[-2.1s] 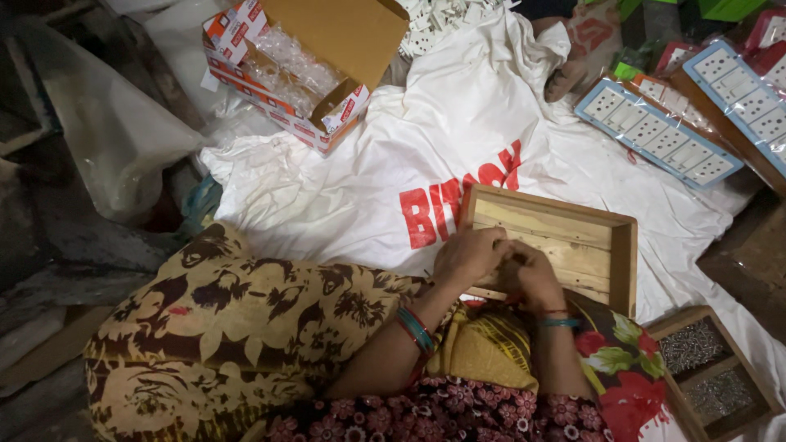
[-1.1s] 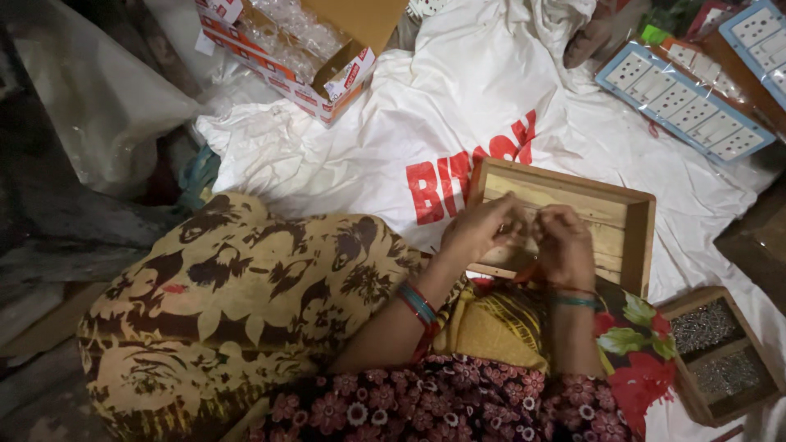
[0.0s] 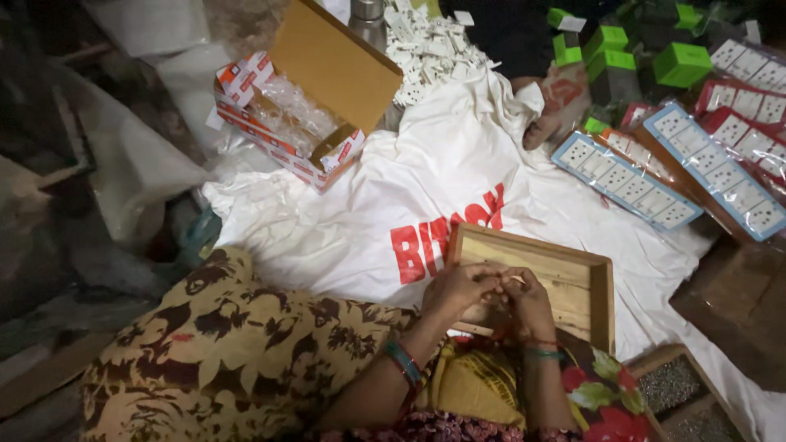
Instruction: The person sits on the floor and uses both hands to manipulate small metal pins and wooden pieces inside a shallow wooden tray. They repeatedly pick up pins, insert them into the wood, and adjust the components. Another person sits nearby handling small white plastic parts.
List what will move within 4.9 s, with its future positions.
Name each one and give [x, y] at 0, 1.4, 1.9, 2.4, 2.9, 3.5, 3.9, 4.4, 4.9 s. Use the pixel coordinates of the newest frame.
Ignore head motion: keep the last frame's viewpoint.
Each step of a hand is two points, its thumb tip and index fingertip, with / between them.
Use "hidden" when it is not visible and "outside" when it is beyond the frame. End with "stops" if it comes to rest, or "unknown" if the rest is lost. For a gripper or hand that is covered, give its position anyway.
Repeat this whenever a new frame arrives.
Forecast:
small clear plastic packet: [501, 287] [488, 289] [478, 293] hidden hidden [489, 297] [488, 297] [487, 282] [489, 288]
left hand: [499, 281]/[496, 275] [485, 275]/[480, 273] [478, 261]/[481, 269] [488, 260]/[495, 270] [489, 261]/[487, 272] [495, 278]/[497, 277] [490, 273]/[492, 278] [483, 272]/[477, 270] [484, 278]/[480, 275]
right hand: [503, 279]/[504, 276] [489, 288]/[486, 283] [485, 288]/[484, 285] [476, 295]/[474, 287] [476, 294]/[475, 294] [493, 283]/[488, 281] [494, 282]/[491, 277] [489, 289]/[490, 280] [495, 286]/[491, 283]

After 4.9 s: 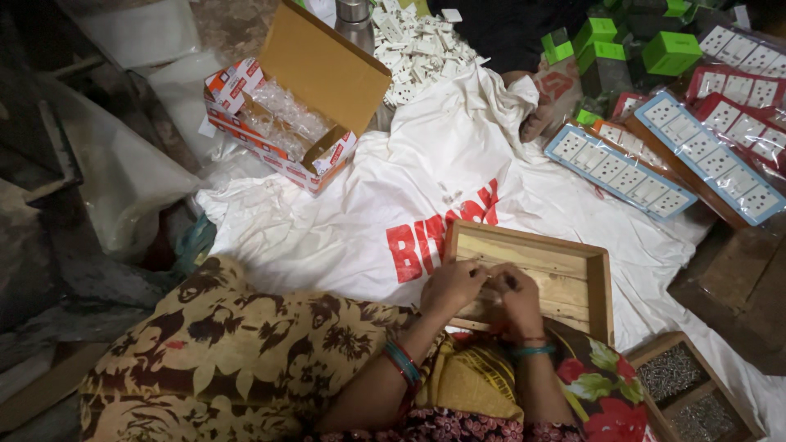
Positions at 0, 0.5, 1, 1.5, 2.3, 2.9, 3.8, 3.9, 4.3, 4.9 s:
left hand: [483, 271]/[479, 269] [480, 267]/[475, 273] [482, 266]/[481, 274] [480, 260]/[465, 270] [482, 270]/[475, 270] [497, 281]/[491, 270] [484, 268]/[481, 265] stops
right hand: [495, 280]/[491, 276] [490, 280]/[489, 281] [491, 279]/[490, 282] [490, 281]/[487, 276] [478, 292]/[471, 284] [503, 274]/[503, 275] [490, 289]/[485, 282] [490, 283]/[487, 276] [494, 280]/[496, 276] [487, 282]/[483, 282]

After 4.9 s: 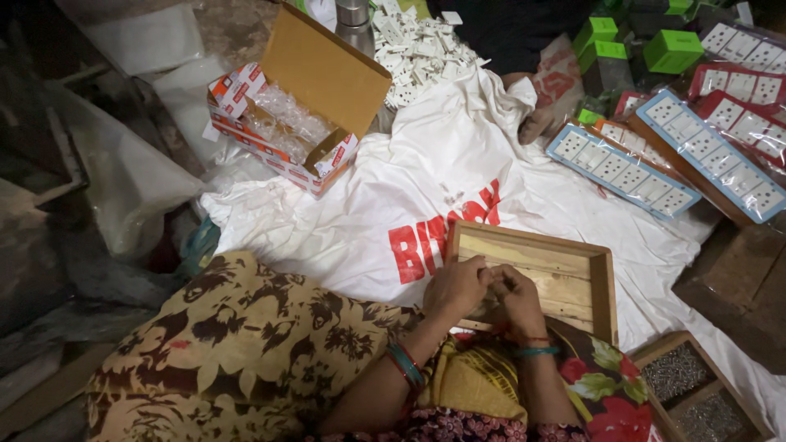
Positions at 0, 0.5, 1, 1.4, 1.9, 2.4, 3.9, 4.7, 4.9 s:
small clear plastic packet: [493, 285] [477, 283] [484, 283] [490, 283] [498, 282] hidden hidden hidden hidden
left hand: [488, 271]/[481, 267] [473, 255]/[483, 260] [486, 263]/[493, 257] [504, 279]/[497, 274] [493, 271]/[489, 271] [484, 276]/[484, 278] outside outside outside
right hand: [491, 282]/[487, 282] [486, 284]/[484, 280] [492, 280]/[488, 282] [505, 271]/[500, 276] [500, 274]/[498, 272] [489, 290]/[483, 282] [639, 314]/[635, 304] outside outside

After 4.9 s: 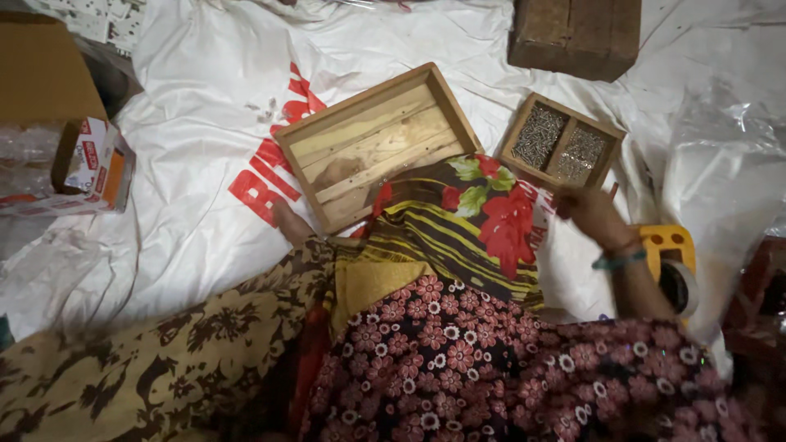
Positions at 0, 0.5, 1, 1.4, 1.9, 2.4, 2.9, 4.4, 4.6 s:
shallow wooden tray: [377, 147] [377, 147] [377, 147] [372, 144] [364, 125] [385, 128] [406, 82] stops
left hand: [453, 395]/[476, 312] [357, 341]/[373, 257] [253, 168]/[233, 144] [294, 169]/[286, 157] [266, 164]/[254, 161] [288, 168]/[282, 170] [350, 215]/[346, 213] [303, 129]/[300, 136] [303, 147]/[301, 157]
right hand: [564, 206]/[556, 207] [590, 128]/[587, 122] [443, 145]/[438, 139] [371, 225]/[364, 204] [367, 178]/[362, 158] [391, 204]/[375, 192] [359, 163]/[352, 135] [356, 165]/[359, 166] [358, 164]/[359, 162]

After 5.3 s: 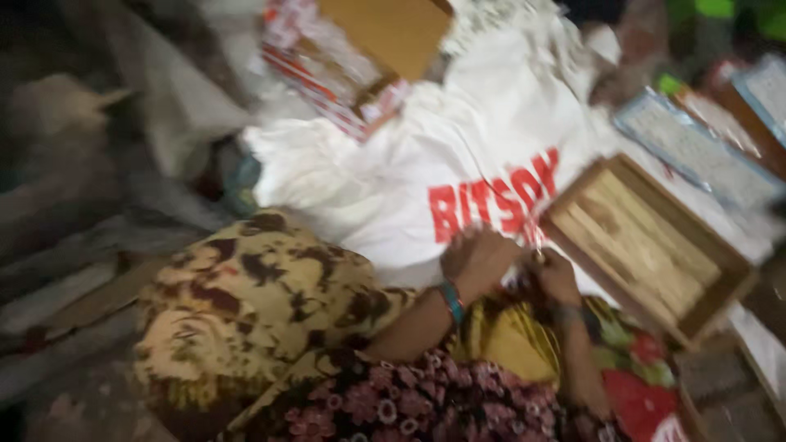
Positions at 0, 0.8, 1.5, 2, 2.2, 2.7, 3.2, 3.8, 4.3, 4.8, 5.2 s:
shallow wooden tray: [646, 248] [646, 248] [646, 248] [646, 248] [646, 248] [635, 246] [660, 236] [651, 246] [614, 268] [592, 272] [626, 297]
screwdriver with pale yellow handle: [538, 250] [551, 248] [513, 249] [519, 247] [530, 243] [503, 266] stops
left hand: [517, 253]/[517, 254] [499, 216]/[503, 200] [502, 182]/[504, 177] [518, 195]/[518, 193] [519, 237]/[519, 229] [497, 230]/[495, 238] [499, 239]/[494, 247] [548, 244]/[551, 257] [560, 286]/[564, 284] [514, 298]/[533, 288] [548, 295]/[542, 299]
right hand: [524, 258]/[523, 260] [530, 254]/[532, 254] [501, 257]/[500, 255] [507, 251]/[507, 249] [514, 246]/[515, 241] [702, 269]/[734, 280] [736, 267]/[772, 256] [692, 271]/outside [705, 346]/[756, 347] [687, 331]/[687, 299] [687, 350]/[727, 289]

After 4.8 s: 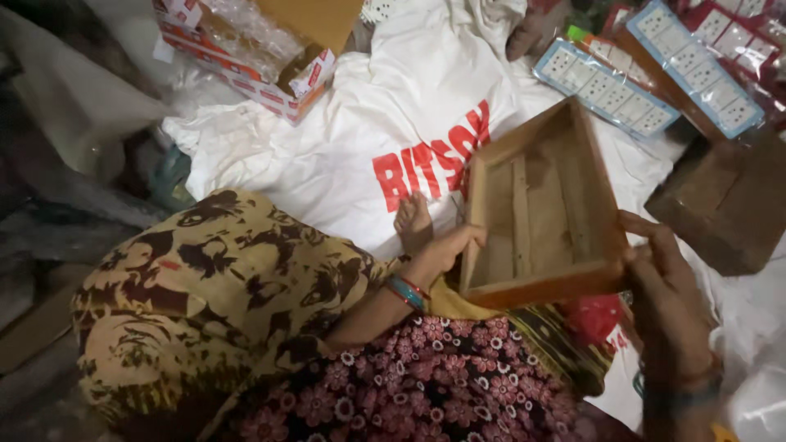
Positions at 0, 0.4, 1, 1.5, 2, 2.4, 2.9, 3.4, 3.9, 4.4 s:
shallow wooden tray: [540, 209] [573, 227] [568, 235] [571, 262] [603, 227] [571, 249] [548, 251] [544, 258] [570, 250] [577, 251]
left hand: [473, 253]/[489, 240] [503, 245]/[499, 251] [509, 237]/[506, 235] [510, 236]/[505, 208] [521, 229]/[520, 178] [511, 234]/[513, 203] [465, 229]/[470, 199] [474, 244]/[478, 212] [491, 258]/[495, 222] [508, 254]/[512, 213]
right hand: [628, 248]/[624, 220] [631, 264]/[656, 204] [645, 269]/[646, 227] [667, 310]/[653, 290] [641, 306]/[628, 290] [651, 262]/[655, 229] [622, 231]/[616, 215] [631, 239]/[630, 215] [639, 229]/[638, 206] [566, 264]/[586, 220]

